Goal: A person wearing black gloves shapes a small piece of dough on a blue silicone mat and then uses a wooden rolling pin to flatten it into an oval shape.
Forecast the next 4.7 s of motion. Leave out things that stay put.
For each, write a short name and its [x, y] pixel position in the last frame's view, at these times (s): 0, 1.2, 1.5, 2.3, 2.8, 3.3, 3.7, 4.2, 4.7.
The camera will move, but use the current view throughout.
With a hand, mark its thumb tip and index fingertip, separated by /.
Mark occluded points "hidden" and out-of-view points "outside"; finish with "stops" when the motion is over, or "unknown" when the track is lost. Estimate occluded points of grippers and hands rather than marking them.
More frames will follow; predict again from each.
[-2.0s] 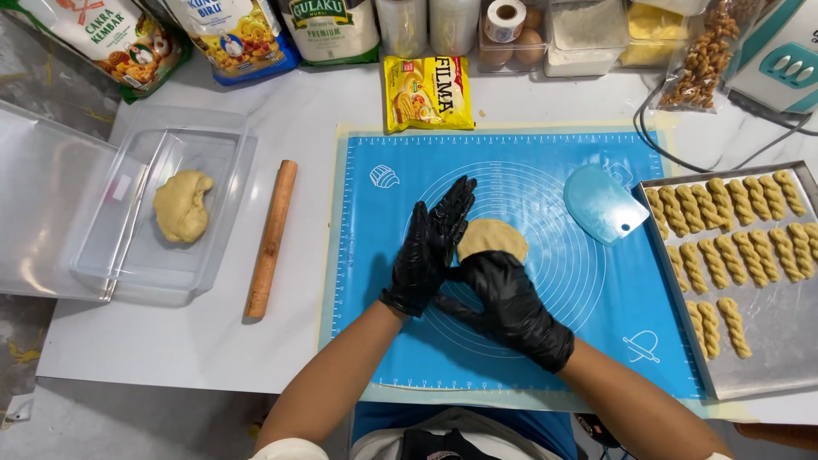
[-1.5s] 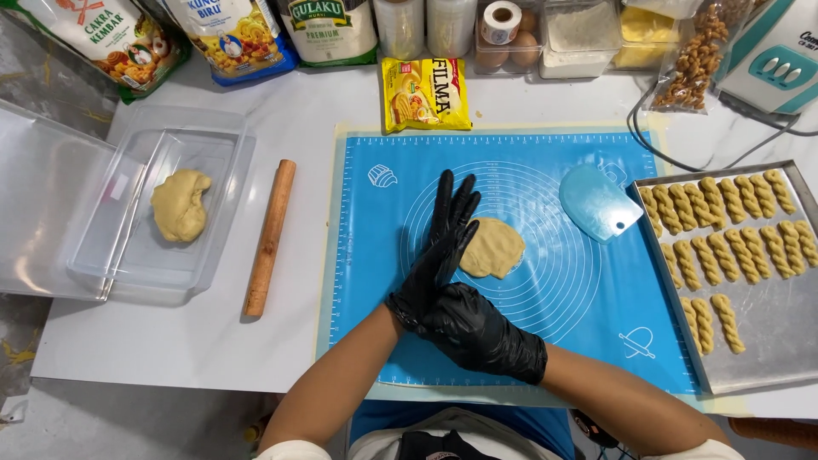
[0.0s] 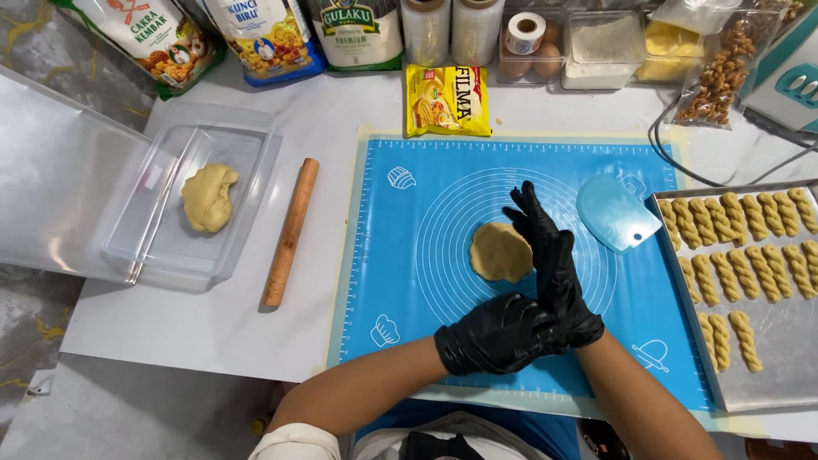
wooden rolling pin: [290, 233] [505, 239] [503, 225] [500, 234] [501, 208] [502, 238] [501, 253] [500, 271] [500, 288]
left hand: [562, 343]/[552, 315] [486, 234]/[494, 208] [486, 198]/[481, 164] [485, 209]/[477, 178] [484, 165]/[477, 138] [485, 208]/[478, 172] [480, 230]/[471, 194] [479, 262]/[470, 223] [476, 290]/[471, 249]
right hand: [578, 229]/[528, 184] [532, 234]/[529, 197] [528, 203]/[526, 165] [524, 218]/[532, 180] [530, 193]/[537, 173] [530, 213]/[547, 171] [525, 241]/[538, 203] [523, 271]/[535, 229] [523, 301]/[534, 257]

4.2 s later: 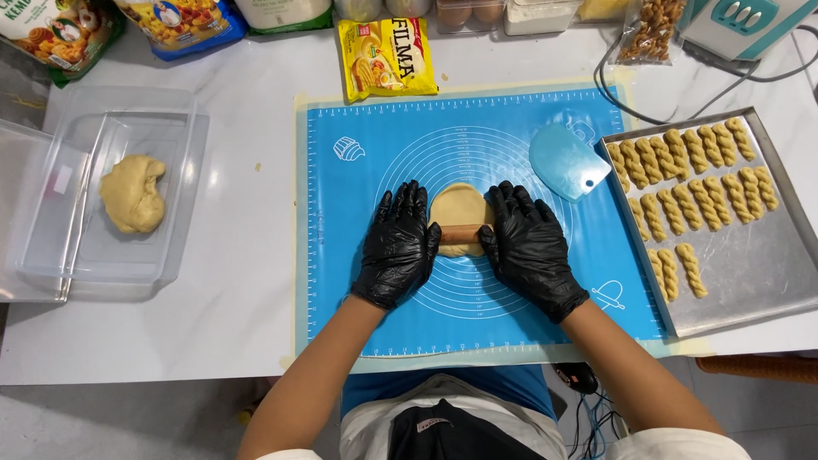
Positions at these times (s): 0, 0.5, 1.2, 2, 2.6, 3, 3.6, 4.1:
wooden rolling pin: [460, 234] [461, 251] [469, 276] [466, 236] [459, 199] [455, 181] [450, 197] [453, 187]
left hand: [437, 227]/[424, 189] [437, 257]/[427, 215] [431, 302]/[433, 261] [435, 245]/[432, 202] [434, 168]/[423, 126] [428, 138]/[417, 100] [431, 147]/[423, 114] [428, 119]/[421, 95]
right hand: [482, 231]/[491, 187] [485, 261]/[491, 216] [505, 289]/[505, 255] [495, 242]/[494, 199] [485, 175]/[477, 136] [471, 145]/[473, 108] [477, 189]/[461, 149] [472, 152]/[494, 101]

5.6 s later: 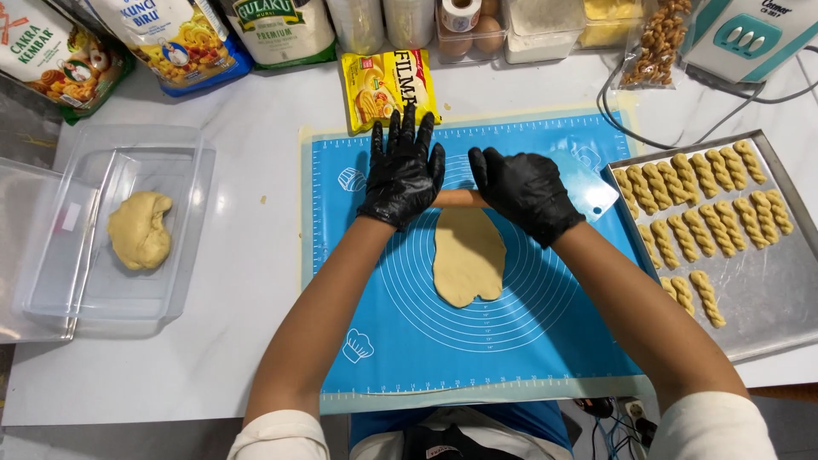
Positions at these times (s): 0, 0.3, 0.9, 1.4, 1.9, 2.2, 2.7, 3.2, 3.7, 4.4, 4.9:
wooden rolling pin: [459, 198] [456, 240] [471, 273] [481, 302] [487, 331] [478, 261] [471, 238] [471, 270] [467, 298] [474, 329] [478, 313]
left hand: [441, 147]/[430, 111] [441, 199]/[428, 157] [456, 265]/[428, 229] [467, 309]/[441, 268] [458, 336]/[451, 302] [447, 266]/[441, 235] [450, 216]/[440, 179] [446, 265]/[437, 232] [436, 309]/[436, 274] [410, 348]/[434, 323] [440, 321]/[420, 312]
right hand: [474, 168]/[492, 175] [470, 214]/[482, 195] [485, 264]/[493, 222] [504, 302]/[511, 263] [517, 334]/[532, 308] [515, 265]/[513, 243] [495, 227]/[498, 186] [497, 258]/[515, 220] [490, 310]/[509, 265] [526, 333]/[510, 312] [513, 309]/[510, 288]

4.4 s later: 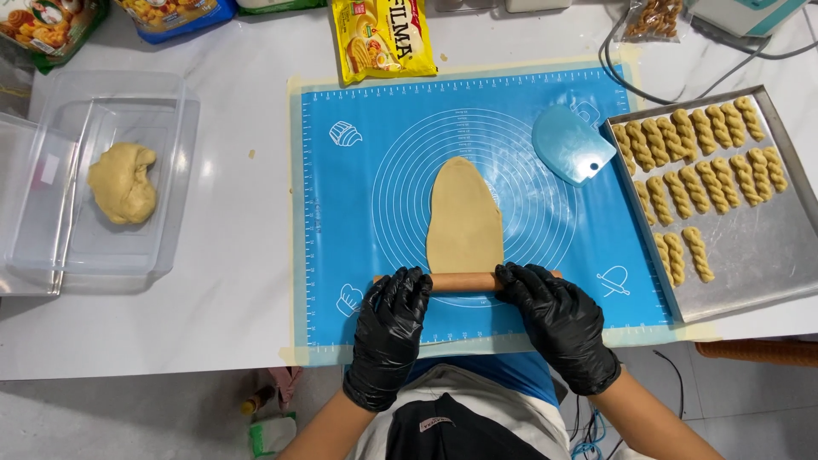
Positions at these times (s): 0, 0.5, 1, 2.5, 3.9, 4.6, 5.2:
wooden rolling pin: [467, 281] [470, 266] [456, 215] [487, 285] [456, 161] [452, 146] [455, 189]
left hand: [403, 300]/[426, 275] [433, 275]/[413, 266] [437, 186]/[420, 143] [444, 284]/[445, 267] [434, 96]/[419, 59] [435, 111]/[433, 75] [437, 155]/[424, 113]
right hand: [518, 285]/[502, 264] [505, 259]/[503, 241] [473, 176]/[474, 131] [536, 281]/[521, 262] [477, 104]/[478, 79] [469, 127]/[481, 104] [478, 169]/[488, 119]

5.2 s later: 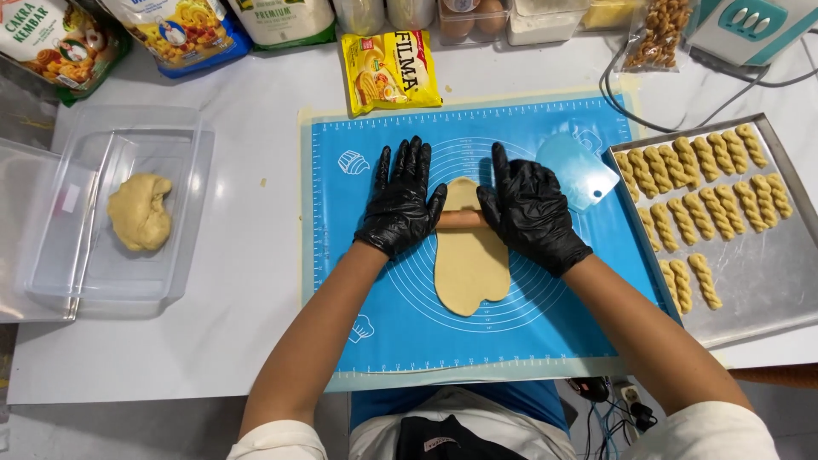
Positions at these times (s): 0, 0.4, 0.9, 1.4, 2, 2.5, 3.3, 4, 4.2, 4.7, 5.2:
wooden rolling pin: [461, 220] [463, 248] [478, 292] [481, 305] [485, 274] [477, 237] [466, 194] [464, 158] [464, 194] [462, 231] [472, 267]
left hand: [443, 188]/[430, 146] [446, 242]/[430, 200] [451, 317]/[445, 272] [426, 314]/[451, 298] [453, 281]/[454, 254] [452, 220]/[445, 180] [451, 186]/[447, 148] [441, 123]/[438, 87] [444, 159]/[443, 123] [445, 208]/[432, 174] [450, 282]/[440, 241]
right hand: [484, 201]/[493, 152] [483, 244]/[495, 199] [516, 303]/[511, 267] [527, 308]/[510, 286] [524, 270]/[513, 246] [505, 229]/[503, 188] [488, 194]/[485, 151] [487, 127]/[508, 145] [490, 165]/[499, 168] [477, 223]/[493, 175] [494, 252]/[499, 223]

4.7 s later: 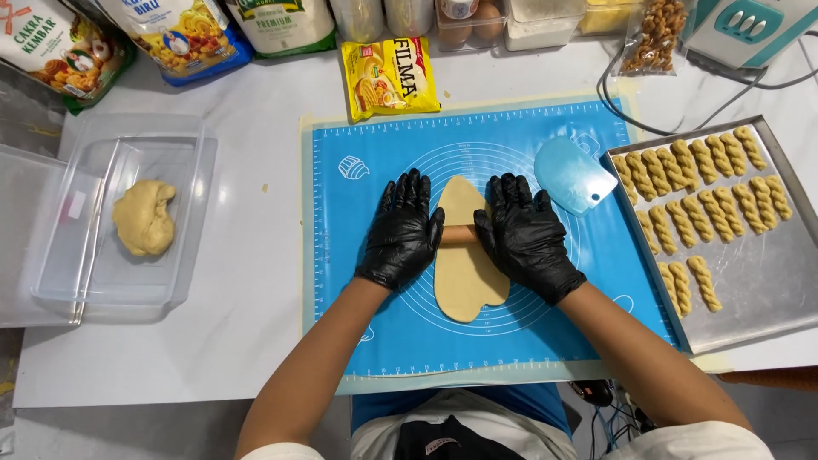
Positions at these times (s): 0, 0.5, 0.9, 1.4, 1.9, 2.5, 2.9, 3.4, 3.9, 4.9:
wooden rolling pin: [460, 234] [471, 270] [486, 293] [490, 301] [495, 318] [473, 234] [471, 246] [472, 284] [479, 311] [474, 288]
left hand: [444, 212]/[430, 178] [449, 285]/[438, 244] [470, 310]/[437, 274] [446, 327]/[455, 301] [426, 317]/[415, 303] [447, 218]/[436, 173] [452, 233]/[439, 191] [449, 297]/[446, 253] [436, 327]/[445, 296] [455, 287]/[445, 246]
right hand: [475, 226]/[491, 179] [491, 255]/[497, 226] [521, 308]/[525, 267] [528, 300]/[515, 276] [542, 322]/[525, 300] [492, 195]/[484, 162] [491, 219]/[489, 180] [500, 282]/[503, 238] [531, 320]/[515, 287] [499, 295]/[501, 249]

